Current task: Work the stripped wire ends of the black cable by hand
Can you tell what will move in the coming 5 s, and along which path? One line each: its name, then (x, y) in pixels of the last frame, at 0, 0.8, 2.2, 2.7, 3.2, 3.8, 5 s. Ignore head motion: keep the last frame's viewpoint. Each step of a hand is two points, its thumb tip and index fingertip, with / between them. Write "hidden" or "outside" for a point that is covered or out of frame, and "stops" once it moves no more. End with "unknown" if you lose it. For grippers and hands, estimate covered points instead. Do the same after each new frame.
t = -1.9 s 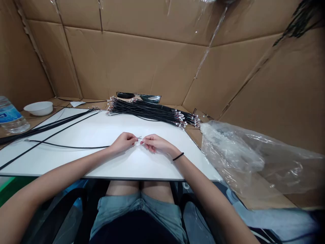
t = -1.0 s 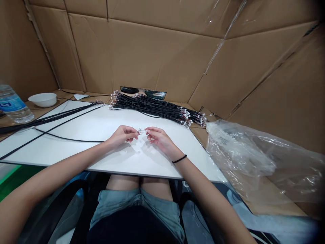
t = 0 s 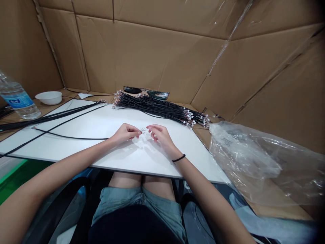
black cable with stripped wire ends: (87, 138) (86, 138) (88, 131) (92, 131) (93, 130) (95, 129) (93, 132)
left hand: (142, 134)/(139, 137) (141, 136)/(142, 134) (139, 128)/(136, 132) (141, 129)/(138, 133) (141, 129)/(138, 132) (139, 129)/(136, 133) (140, 127)/(136, 129)
right hand: (149, 127)/(146, 129) (146, 134)/(145, 134) (140, 127)/(139, 131) (142, 129)/(140, 131) (142, 130)/(140, 131) (143, 130)/(141, 132) (142, 128)/(141, 128)

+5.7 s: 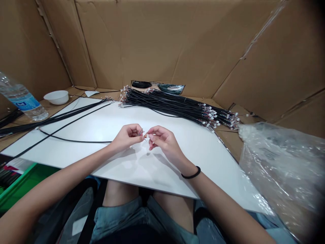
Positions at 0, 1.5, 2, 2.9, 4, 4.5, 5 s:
left hand: (148, 138)/(140, 136) (143, 142)/(139, 138) (143, 141)/(140, 138) unknown
right hand: (148, 135)/(148, 134) (148, 138)/(147, 137) (148, 137)/(147, 137) (193, 188)/(192, 193) (205, 205)/(203, 200) (209, 209)/(207, 207) (190, 156)/(184, 154)

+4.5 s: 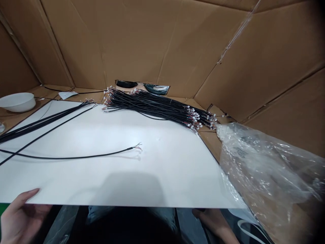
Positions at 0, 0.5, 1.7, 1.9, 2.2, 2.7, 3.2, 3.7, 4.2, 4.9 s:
black cable with stripped wire ends: (67, 158) (67, 158) (72, 161) (72, 160) (72, 160) (73, 159) stops
right hand: (196, 207)/(194, 204) (180, 169)/(174, 165) (141, 156)/(139, 151) (142, 155)/(139, 150) (142, 154)/(139, 152) (141, 155)/(139, 154) (140, 159)/(140, 157) (140, 163)/(142, 157) (140, 165)/(141, 158) (142, 161)/(141, 158)

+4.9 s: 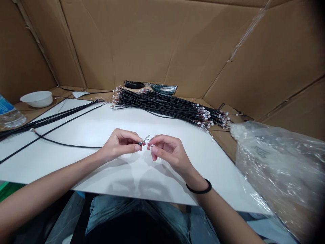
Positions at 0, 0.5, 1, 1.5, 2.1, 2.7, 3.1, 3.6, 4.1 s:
left hand: (143, 149)/(144, 146) (143, 144)/(144, 141) (143, 142)/(143, 143) (143, 142)/(148, 138) (144, 144)/(144, 135) stops
right hand: (151, 149)/(150, 147) (153, 146)/(151, 147) (157, 145)/(152, 146) (156, 152)/(148, 152) (157, 146)/(157, 145) (156, 144)/(152, 144) (156, 145)/(155, 147) (158, 146)/(153, 147) (153, 153)/(152, 145)

